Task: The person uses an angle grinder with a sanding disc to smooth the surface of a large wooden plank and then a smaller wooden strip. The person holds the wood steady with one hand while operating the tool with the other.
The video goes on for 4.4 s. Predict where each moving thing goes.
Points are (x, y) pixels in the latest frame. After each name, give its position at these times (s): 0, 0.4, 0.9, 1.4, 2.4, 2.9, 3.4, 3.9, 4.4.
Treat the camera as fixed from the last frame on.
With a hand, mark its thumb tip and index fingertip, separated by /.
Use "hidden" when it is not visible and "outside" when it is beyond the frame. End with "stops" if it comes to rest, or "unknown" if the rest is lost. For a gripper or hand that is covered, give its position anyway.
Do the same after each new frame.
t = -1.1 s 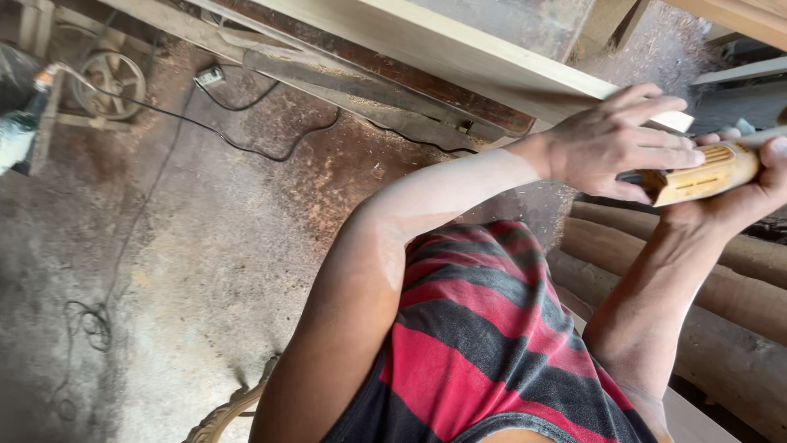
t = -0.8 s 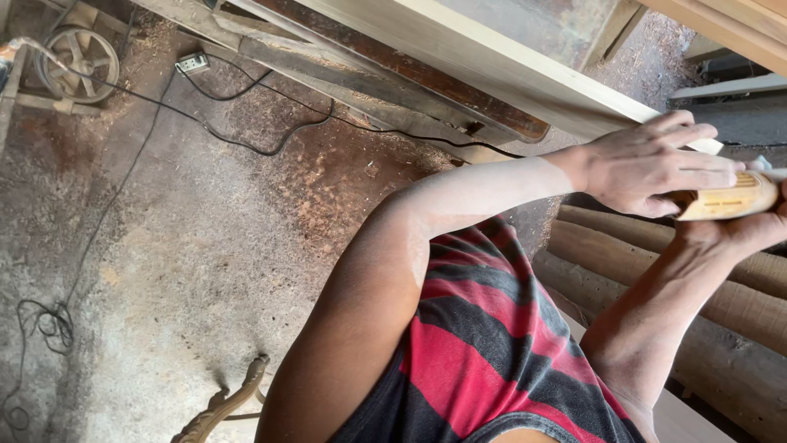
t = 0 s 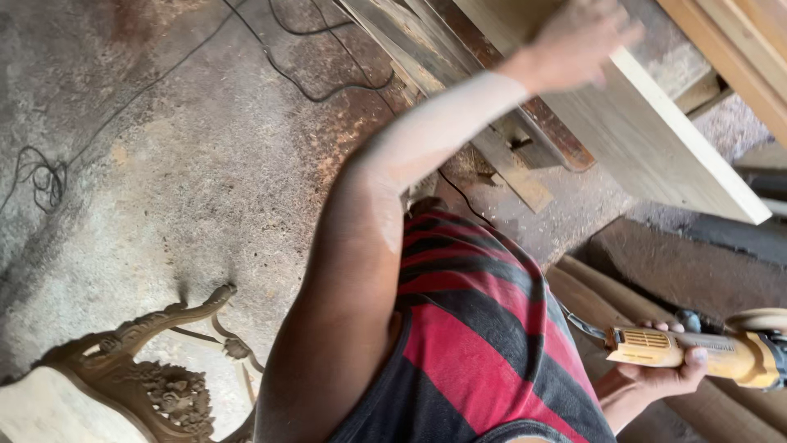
yellow angle grinder: (707, 354) (621, 358) (525, 333) (392, 343) (477, 174) (479, 167) (480, 160) (512, 159) (512, 159)
large pale wooden plank: (603, 111) (567, 48) outside (563, 57) outside outside outside outside outside
blue cloth rag: (689, 320) (681, 338) (557, 309) (423, 352) hidden hidden hidden (506, 183) outside
left hand: (603, 77)/(630, 35) (551, 10)/outside outside outside outside outside outside outside outside
right hand: (697, 352)/(687, 332) (648, 347)/(651, 327) (506, 334)/(532, 318) (390, 354)/(414, 343) (502, 177)/(498, 184) unknown

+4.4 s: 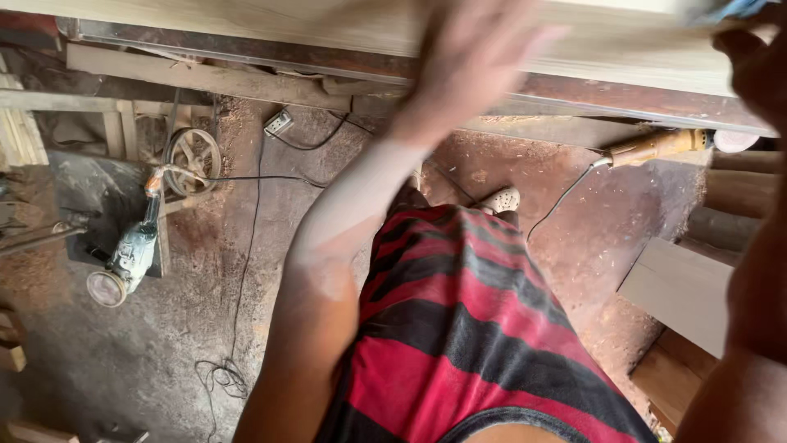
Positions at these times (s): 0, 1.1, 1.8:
large pale wooden plank: (381, 25) (317, 23) (297, 36)
blue cloth rag: (734, 10) (388, 7) (504, 97)
left hand: (477, 38)/outside (313, 32)/(336, 29) (256, 94)/(297, 58)
right hand: (686, 69)/(736, 12) (405, 60)/(414, 58) (503, 178)/(501, 167)

